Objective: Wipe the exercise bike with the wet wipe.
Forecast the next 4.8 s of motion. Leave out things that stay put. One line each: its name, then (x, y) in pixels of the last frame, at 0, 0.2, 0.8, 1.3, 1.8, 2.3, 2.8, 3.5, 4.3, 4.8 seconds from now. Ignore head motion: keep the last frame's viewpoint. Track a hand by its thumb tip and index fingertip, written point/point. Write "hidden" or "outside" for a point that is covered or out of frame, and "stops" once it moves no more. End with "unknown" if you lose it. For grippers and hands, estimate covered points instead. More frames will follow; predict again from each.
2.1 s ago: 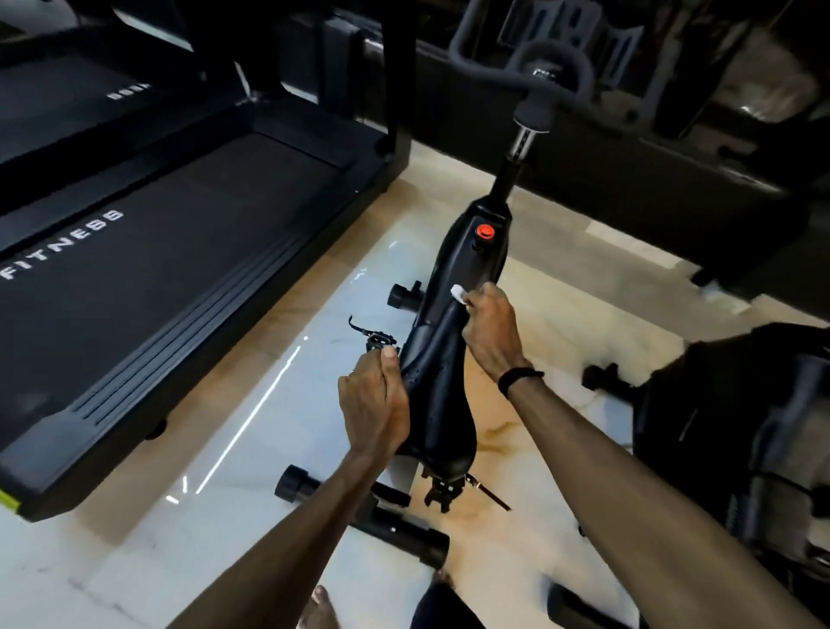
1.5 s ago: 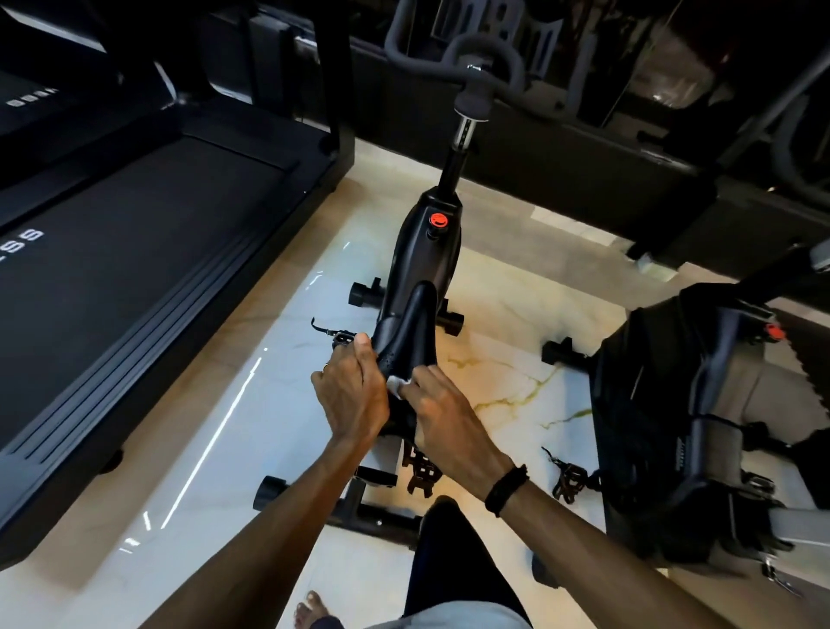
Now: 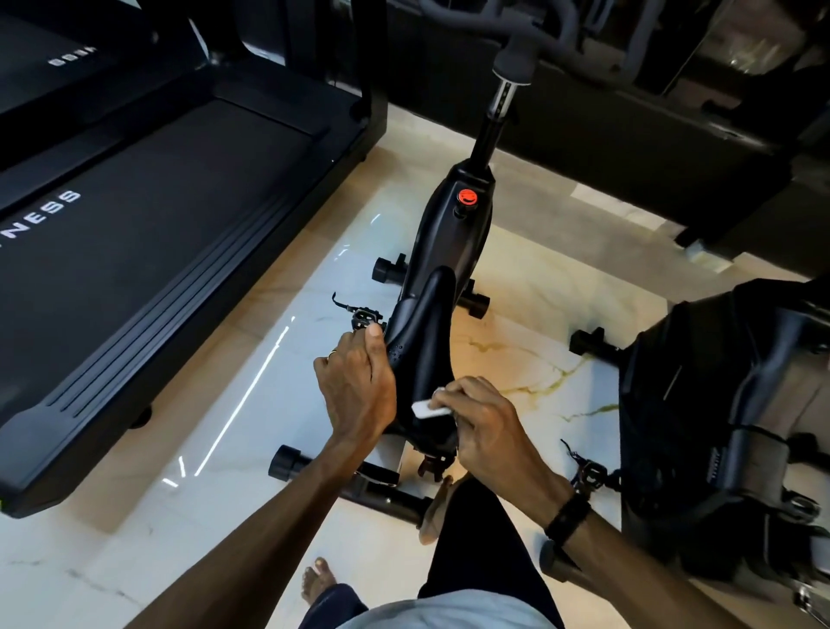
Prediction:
white wet wipe: (429, 410) (456, 429) (444, 318) (465, 429) (452, 331) (459, 443) (421, 432) (403, 308) (388, 333) (367, 385)
left hand: (366, 328)/(380, 353) (365, 326)/(382, 354) (364, 329)/(382, 357) (364, 329)/(382, 354) (362, 330)/(381, 355) (361, 331)/(381, 354) (338, 330)/(380, 351) (285, 332)/(332, 341) (276, 341)/(327, 359) (261, 358)/(308, 367)
right hand: (462, 417)/(431, 408) (467, 414)/(451, 418) (471, 326)/(451, 318) (492, 427)/(473, 433) (448, 324)/(451, 333) (459, 447)/(463, 438) (417, 443)/(423, 438) (424, 325)/(411, 314) (413, 334)/(402, 326) (384, 370)/(369, 356)

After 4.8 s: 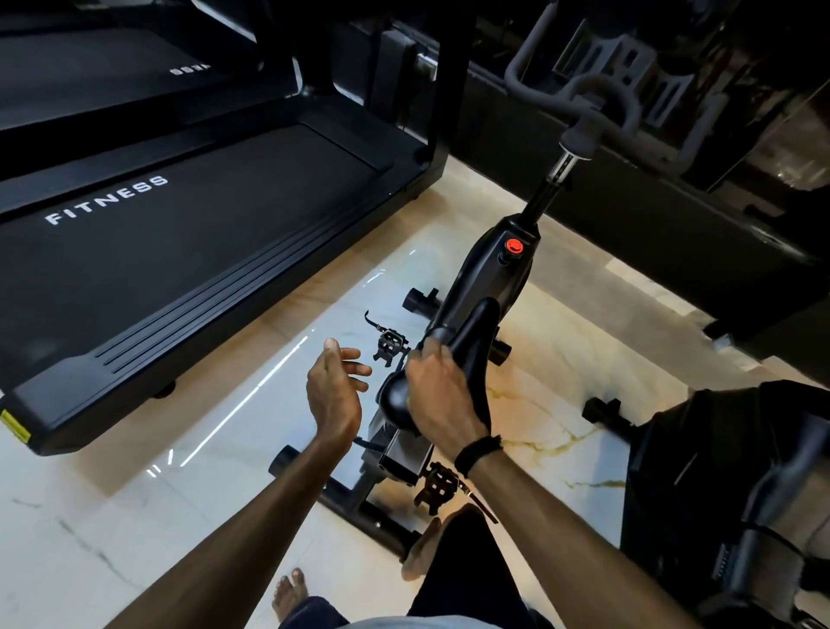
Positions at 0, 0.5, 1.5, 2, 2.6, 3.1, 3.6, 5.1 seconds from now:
white wet wipe: (411, 383) (384, 424) (379, 433) (531, 454) (686, 441) outside outside outside
left hand: (328, 339)/(361, 358) (323, 333)/(353, 346) (316, 344)/(340, 351) (430, 349)/(441, 360) (704, 433)/(687, 410) outside outside outside
right hand: (427, 374)/(415, 360) (415, 441)/(396, 428) (415, 427)/(393, 431) (559, 475)/(532, 471) (710, 453)/(691, 433) outside outside outside

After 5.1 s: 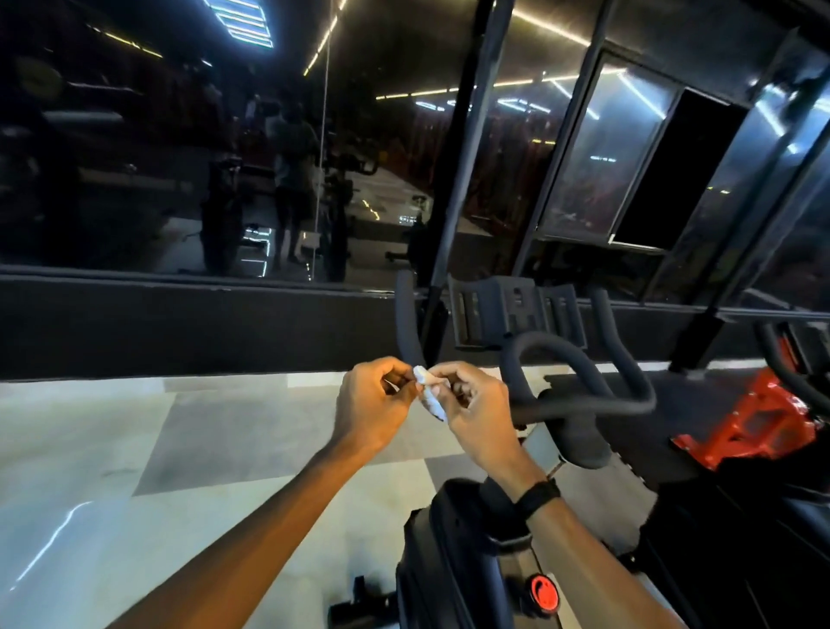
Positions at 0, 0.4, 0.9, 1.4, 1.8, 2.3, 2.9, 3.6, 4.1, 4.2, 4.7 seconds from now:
white wet wipe: (428, 392) (413, 295) (406, 319) (425, 392) (510, 424) (428, 308) (415, 328) (500, 414) (422, 320) (403, 297) hidden
left hand: (423, 376)/(418, 375) (391, 307)/(394, 297) (393, 319)/(404, 315) (417, 334)/(420, 344) (412, 330)/(415, 342) (411, 328)/(406, 340) (398, 333)/(406, 339) (399, 334)/(403, 340) (398, 333)/(401, 339) (395, 337)/(396, 339) (360, 326)/(353, 308)
right hand: (430, 381)/(423, 376) (420, 292)/(414, 284) (418, 321)/(405, 316) (450, 394)/(430, 395) (523, 427)/(511, 430) (437, 305)/(431, 296) (428, 332)/(420, 334) (517, 406)/(499, 415) (438, 322)/(425, 323) (414, 292)/(403, 288) (392, 298)/(389, 292)

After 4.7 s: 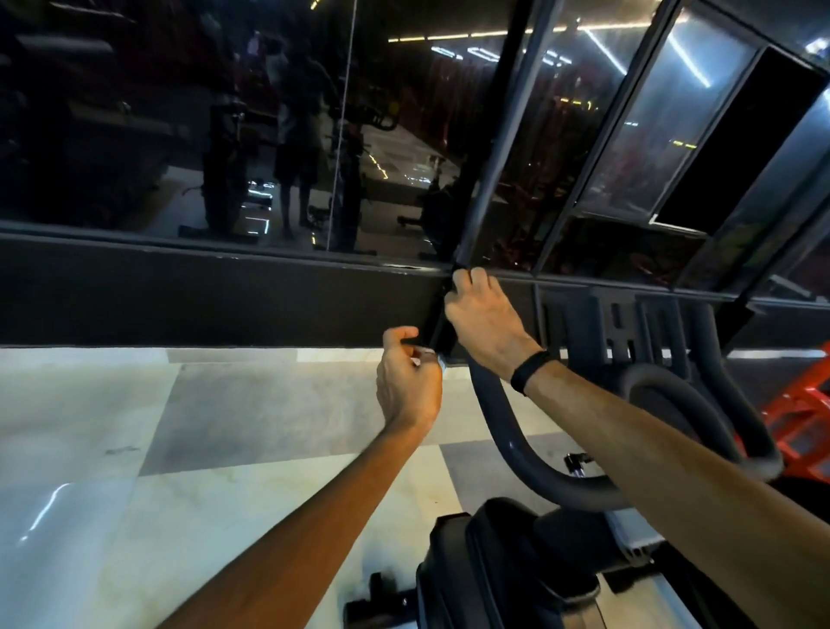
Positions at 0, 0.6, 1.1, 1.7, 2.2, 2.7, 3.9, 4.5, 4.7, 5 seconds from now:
white wet wipe: hidden hidden (585, 513) (716, 485) (742, 454) (643, 501) (696, 422) (732, 410) (736, 456) (702, 405)
left hand: (425, 352)/(416, 328) (532, 345)/(529, 335) (633, 394)/(631, 396) (620, 407)/(605, 419) (616, 403)/(589, 416) (643, 418)/(600, 430) (614, 391)/(583, 416) (604, 380)/(572, 358) (572, 382)/(546, 348) (581, 390)/(551, 351)
right hand: (464, 314)/(458, 304) (502, 445)/(490, 416) (625, 505)/(593, 505) (738, 491)/(724, 492) (747, 464)/(741, 453) (663, 492)/(652, 489) (707, 433)/(700, 425) (758, 415)/(757, 424) (746, 445)/(766, 439) (716, 396)/(723, 399)

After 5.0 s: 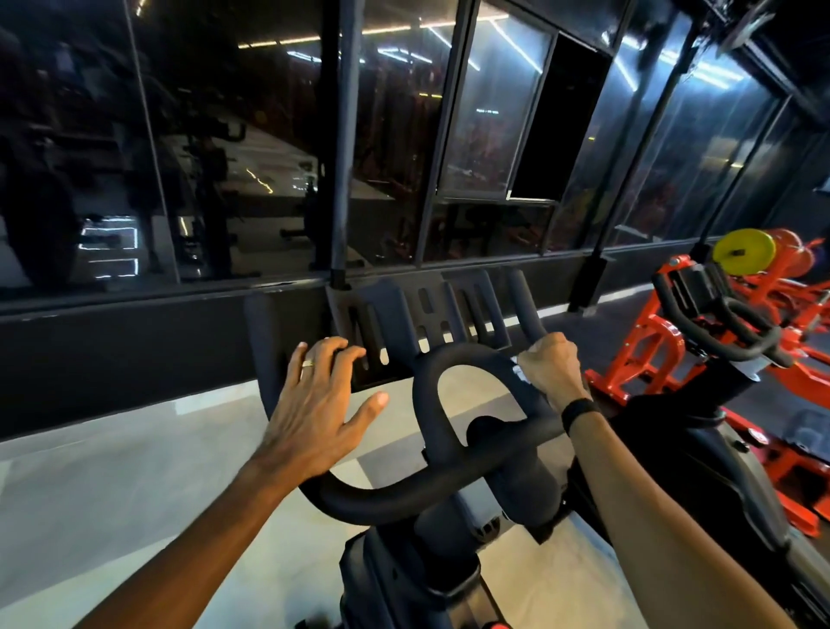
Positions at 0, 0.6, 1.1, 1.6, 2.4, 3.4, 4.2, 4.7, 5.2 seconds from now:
white wet wipe: (519, 370) (408, 384) (459, 440) (508, 364) (443, 441) (575, 323) (522, 295) (569, 391) (558, 339)
left hand: (379, 393)/(356, 356) (375, 380)/(360, 350) (410, 394)/(394, 346) (410, 388)/(383, 340) (420, 403)/(399, 351) (490, 373)/(514, 294) (484, 372)/(513, 293) (485, 373)/(507, 297) (485, 372)/(509, 308)
right hand: (526, 358)/(535, 358) (424, 382)/(412, 386) (481, 412)/(477, 415) (509, 371)/(518, 364) (452, 436)/(453, 442) (579, 322)/(580, 316) (538, 312)/(518, 303) (567, 389)/(561, 372) (565, 337)/(559, 328)

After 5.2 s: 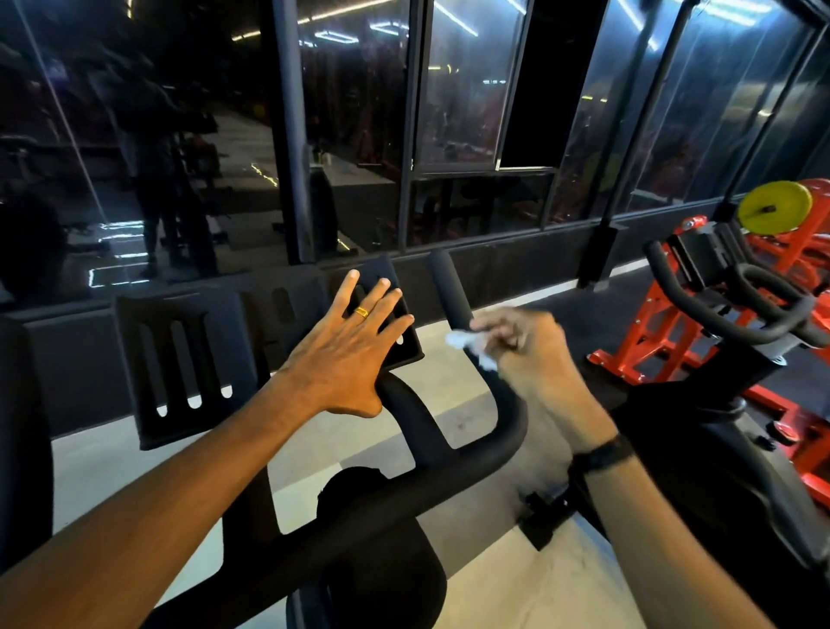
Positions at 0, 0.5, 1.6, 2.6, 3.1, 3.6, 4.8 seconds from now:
white wet wipe: (472, 346) (442, 274) (478, 410) (484, 323) (525, 390) (462, 458) (288, 355)
left hand: (379, 396)/(411, 306) (376, 396)/(412, 307) (392, 403)/(379, 359) (383, 399)/(383, 362) (386, 395)/(380, 364) (384, 398)/(363, 378) (153, 459)/(175, 407)
right hand: (483, 343)/(472, 331) (472, 286)/(450, 277) (493, 417)/(481, 405) (500, 336)/(485, 330) (536, 407)/(520, 389) (457, 486)/(464, 452) (299, 373)/(295, 374)

